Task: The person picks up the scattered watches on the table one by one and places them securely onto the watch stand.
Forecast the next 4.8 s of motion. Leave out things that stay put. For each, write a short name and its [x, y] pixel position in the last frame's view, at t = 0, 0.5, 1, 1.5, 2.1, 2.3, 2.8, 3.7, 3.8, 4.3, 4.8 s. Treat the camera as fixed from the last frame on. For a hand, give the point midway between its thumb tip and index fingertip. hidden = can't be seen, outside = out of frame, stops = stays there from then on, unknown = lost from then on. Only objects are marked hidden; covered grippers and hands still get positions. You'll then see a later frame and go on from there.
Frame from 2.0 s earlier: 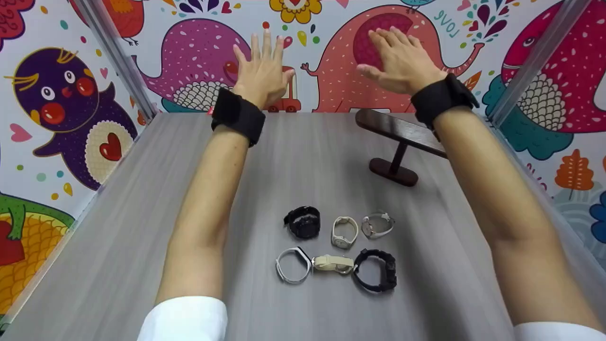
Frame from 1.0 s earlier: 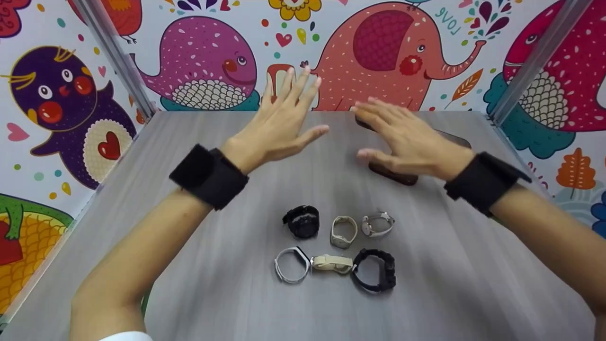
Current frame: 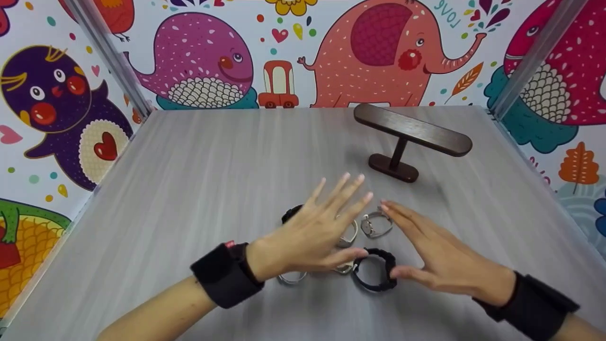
black chunky analog watch: [376, 269] [376, 269] [382, 271] [385, 263] [400, 218] [405, 215] [399, 208] [403, 186] [406, 182] [434, 162] [465, 155]
left hand: [369, 227] [383, 263] [372, 272] [369, 283] [392, 242] [394, 238] [389, 230] [381, 192] [379, 180] [361, 136] [363, 119]
right hand: [386, 244] [384, 271] [383, 272] [388, 266] [405, 224] [406, 220] [398, 214] [402, 194] [405, 191] [431, 170] [462, 161]

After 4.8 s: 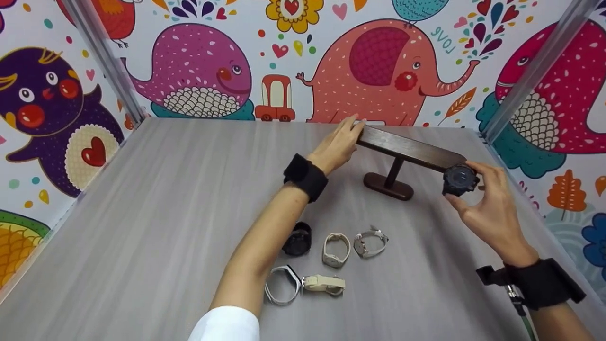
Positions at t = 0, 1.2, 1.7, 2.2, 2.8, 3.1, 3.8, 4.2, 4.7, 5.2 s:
black chunky analog watch: [460, 179] [457, 164] [453, 163] [437, 158] [417, 150] stops
left hand: [360, 137] [365, 139] [365, 138] [362, 140] [363, 139] [363, 139] [364, 138] [362, 140] [349, 149] [316, 206]
right hand: [456, 184] [455, 171] [452, 170] [433, 162] [414, 155] [414, 155] [413, 155] [414, 155] [403, 154] [360, 189]

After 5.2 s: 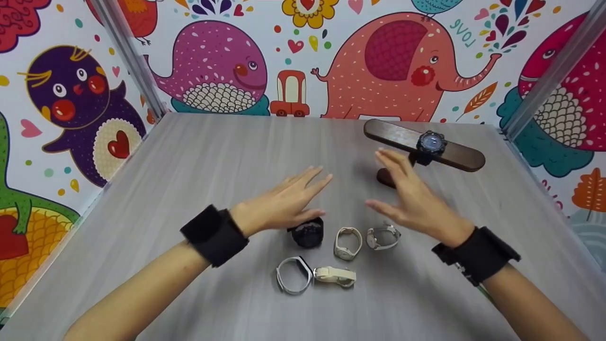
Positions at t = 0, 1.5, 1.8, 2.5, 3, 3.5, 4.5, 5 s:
black digital sports watch: [307, 233] [308, 233] [308, 229] [321, 186] [338, 196] [344, 197] [335, 197] [340, 207]
left hand: [328, 198] [307, 237] [308, 235] [318, 196] [334, 205] [340, 216] [335, 219] [335, 228]
right hand: [372, 182] [316, 238] [316, 230] [336, 197] [337, 201] [340, 201] [340, 202] [352, 197]

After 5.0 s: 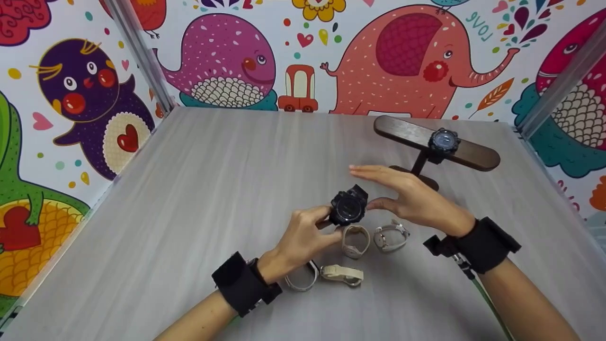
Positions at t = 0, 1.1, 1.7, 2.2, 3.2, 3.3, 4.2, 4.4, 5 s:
black digital sports watch: [348, 206] [351, 200] [346, 175] [342, 173] [360, 151] [361, 145] [360, 122] [367, 122] [388, 125]
left hand: [343, 227] [335, 210] [335, 187] [343, 178] [361, 157] [362, 151] [360, 129] [367, 128] [389, 132]
right hand: [361, 195] [366, 195] [367, 183] [362, 187] [409, 170] [425, 164] [474, 161] stops

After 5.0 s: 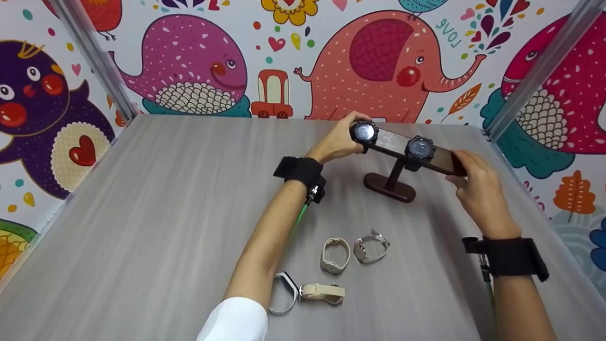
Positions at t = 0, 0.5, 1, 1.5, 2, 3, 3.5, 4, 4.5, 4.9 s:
black digital sports watch: [365, 134] [365, 133] [375, 137] [390, 143] [394, 144] [395, 149] stops
left hand: [366, 140] [366, 141] [375, 143] [390, 150] [392, 150] [306, 205] [318, 276] [326, 298] [321, 298] [325, 281]
right hand: [450, 168] [450, 168] [451, 167] [450, 167] [450, 168] [393, 202] [345, 287] [331, 307] [332, 307] [334, 295]

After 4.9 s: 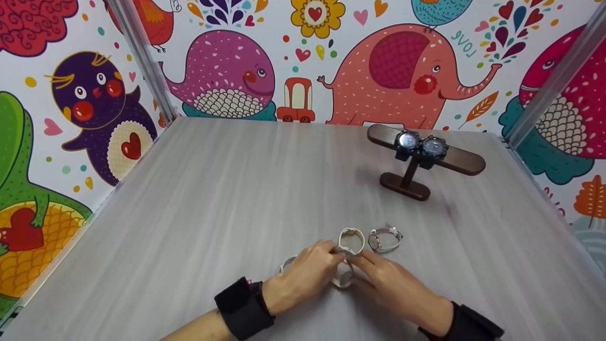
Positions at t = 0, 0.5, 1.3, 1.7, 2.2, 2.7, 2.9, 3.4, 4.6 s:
cream watch with round dial: [343, 270] [348, 228] [361, 235] [364, 235] [365, 233] [374, 222] [385, 213] [435, 202] [483, 163]
left hand: [339, 263] [340, 218] [359, 218] [363, 221] [366, 222] [371, 217] [369, 213] [357, 188] [380, 140]
right hand: [348, 274] [357, 241] [360, 237] [364, 237] [366, 234] [373, 223] [382, 215] [434, 206] [478, 168]

